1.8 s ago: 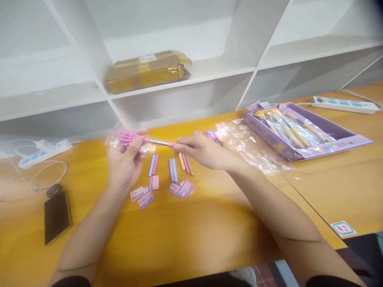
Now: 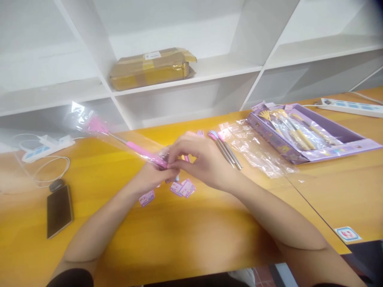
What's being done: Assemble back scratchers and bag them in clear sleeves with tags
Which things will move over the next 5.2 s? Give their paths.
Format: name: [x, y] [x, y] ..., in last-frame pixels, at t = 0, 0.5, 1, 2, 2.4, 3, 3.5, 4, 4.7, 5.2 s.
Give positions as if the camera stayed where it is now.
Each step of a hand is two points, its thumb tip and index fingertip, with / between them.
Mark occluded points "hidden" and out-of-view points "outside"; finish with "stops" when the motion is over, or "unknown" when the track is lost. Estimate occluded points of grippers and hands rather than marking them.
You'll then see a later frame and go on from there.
pink back scratcher: [127, 144] [132, 139] [125, 145] [145, 135] [147, 134] [147, 129] [141, 131] [142, 131] [143, 131] [149, 128]
clear plastic sleeve: [117, 137] [122, 131] [98, 135] [139, 128] [140, 123] [135, 116] [116, 105] [124, 111] [125, 105] [137, 105]
left hand: [179, 171]/[176, 164] [173, 179]/[168, 178] [167, 164]/[165, 176] [158, 139]/[160, 138] [164, 145]/[164, 144] [178, 167]/[174, 154] [177, 166]/[175, 137] [174, 170]/[176, 147] [172, 174]/[175, 155] [170, 172]/[176, 155]
right hand: [169, 161]/[171, 164] [169, 170]/[156, 170] [167, 165]/[162, 170] [175, 161]/[171, 165] [170, 159]/[173, 162] [169, 159]/[177, 158] [165, 160]/[187, 159] [167, 166]/[179, 174] [174, 164]/[178, 177] [176, 162]/[180, 177]

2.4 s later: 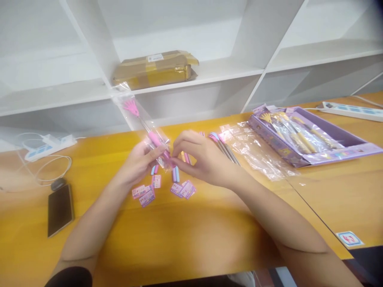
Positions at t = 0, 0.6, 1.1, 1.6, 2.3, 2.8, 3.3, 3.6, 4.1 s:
pink back scratcher: [150, 135] [149, 130] [143, 132] [144, 132] [146, 132] [152, 129] [156, 160] [160, 164] [164, 174]
clear plastic sleeve: [142, 124] [138, 117] [120, 106] [128, 111] [128, 107] [140, 107] [152, 144] [158, 154] [162, 163]
left hand: [166, 146]/[166, 145] [180, 168]/[176, 155] [178, 167]/[177, 138] [175, 171]/[178, 148] [174, 175]/[177, 156] [172, 173]/[178, 156] [148, 136]/[152, 135] [151, 135]/[149, 129] [163, 145]/[157, 135]
right hand: [172, 160]/[175, 163] [170, 160]/[178, 159] [167, 160]/[189, 160] [168, 167]/[180, 175] [176, 165]/[180, 178] [177, 163]/[181, 177] [172, 188]/[171, 195] [177, 193]/[177, 198] [182, 192]/[177, 187]

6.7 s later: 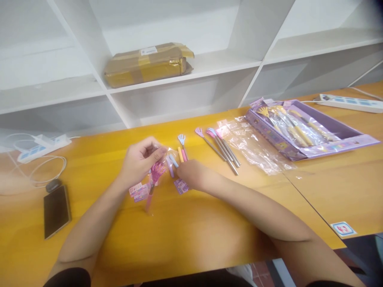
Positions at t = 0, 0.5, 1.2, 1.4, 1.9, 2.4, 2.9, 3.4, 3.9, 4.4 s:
pink back scratcher: [152, 187] [151, 188] [153, 184] [154, 183] [162, 178] [159, 183] [157, 186] [156, 188] [160, 185] [162, 184]
clear plastic sleeve: [156, 175] [156, 175] [155, 173] [154, 172] [162, 168] [162, 169] [159, 174] [158, 174] [162, 172] [163, 172]
purple paper tag: hidden hidden [147, 180] [151, 168] [161, 157] [172, 143] [175, 129] [158, 141] [164, 144] [158, 150]
left hand: [168, 149]/[158, 157] [168, 150]/[159, 157] [160, 141]/[154, 136] [155, 139]/[149, 136] [153, 142]/[151, 138] [168, 151]/[159, 134] [160, 152]/[170, 141] [155, 149]/[165, 139] [152, 147]/[164, 136] [152, 148]/[162, 132]
right hand: [186, 177]/[184, 180] [189, 183]/[183, 181] [177, 172]/[180, 178] [171, 158]/[176, 166] [178, 152]/[175, 163] [179, 141]/[183, 148] [182, 133]/[182, 134] [182, 139]/[172, 141] [178, 140]/[172, 140] [176, 149]/[168, 148]

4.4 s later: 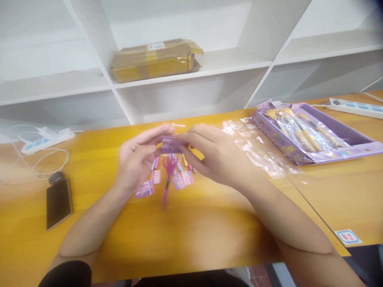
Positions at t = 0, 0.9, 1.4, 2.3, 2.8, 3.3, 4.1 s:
pink back scratcher: [168, 182] [173, 180] [170, 173] [169, 185] [172, 183] stops
purple paper tag: [171, 145] [181, 144] [174, 139] [173, 148] stops
left hand: [159, 145]/[170, 128] [180, 153]/[175, 134] [175, 147]/[176, 140] [174, 154]/[165, 153] [169, 154]/[166, 151] [171, 152]/[172, 147] [167, 155]/[169, 150]
right hand: [184, 146]/[174, 145] [188, 134]/[187, 139] [181, 148]/[181, 149] [178, 153]/[190, 153] [182, 152]/[192, 152] [178, 151]/[182, 151] [182, 152]/[181, 151]

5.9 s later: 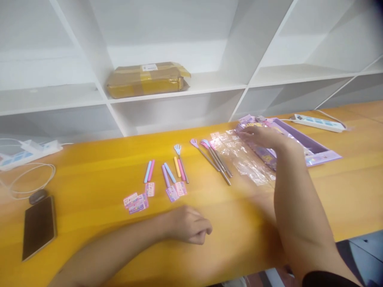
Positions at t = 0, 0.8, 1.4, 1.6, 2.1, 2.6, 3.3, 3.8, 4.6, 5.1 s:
clear plastic sleeve: [259, 126] [278, 139] stops
metal rod with pink claw: [217, 159] [222, 158] [185, 160] [184, 166] [186, 165] [185, 156] [202, 144] [279, 135] [226, 154] [211, 168]
pink handle grip: [181, 170] [181, 170] [181, 170] [181, 170] [185, 170] [198, 197] [202, 205] [189, 199] [183, 200] [181, 205]
left hand: [202, 230]/[208, 233] [204, 233]/[201, 234] [205, 232]/[201, 233] [205, 232]/[201, 234] [207, 230]/[202, 233] [182, 188]/[187, 194] [197, 218]/[205, 218] [193, 203]/[184, 204] [195, 203]/[179, 204] [193, 199]/[192, 191]
right hand: [239, 133]/[241, 134] [209, 158]/[213, 156] [176, 173]/[181, 162] [179, 186]/[179, 165] [181, 185]/[180, 164] [183, 172]/[182, 159] [192, 149]/[192, 154] [212, 133]/[224, 149] [201, 162]/[209, 177] [189, 178]/[202, 192]

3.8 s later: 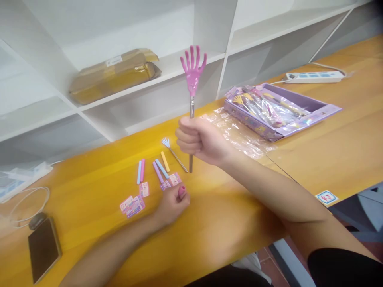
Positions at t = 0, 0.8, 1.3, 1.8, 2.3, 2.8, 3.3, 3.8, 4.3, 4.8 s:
metal rod with pink claw: [192, 112] [181, 144] [176, 162] [174, 166] [200, 172] [181, 174] [173, 183] [175, 184] [174, 186] [174, 188]
pink handle grip: [182, 192] [176, 195] [176, 199] [179, 198] [182, 198] [180, 194] [179, 195] [178, 194] hidden hidden
left hand: [187, 195]/[179, 198] [189, 195]/[173, 199] [187, 190]/[187, 183] unknown
right hand: [177, 120]/[198, 134] [160, 158]/[183, 171] [153, 180]/[179, 188] [151, 184]/[179, 181] [226, 95]/[250, 150] [184, 130]/[200, 157] [177, 152]/[186, 169] [176, 153]/[187, 171] [163, 179]/[181, 193] [156, 170]/[175, 180]

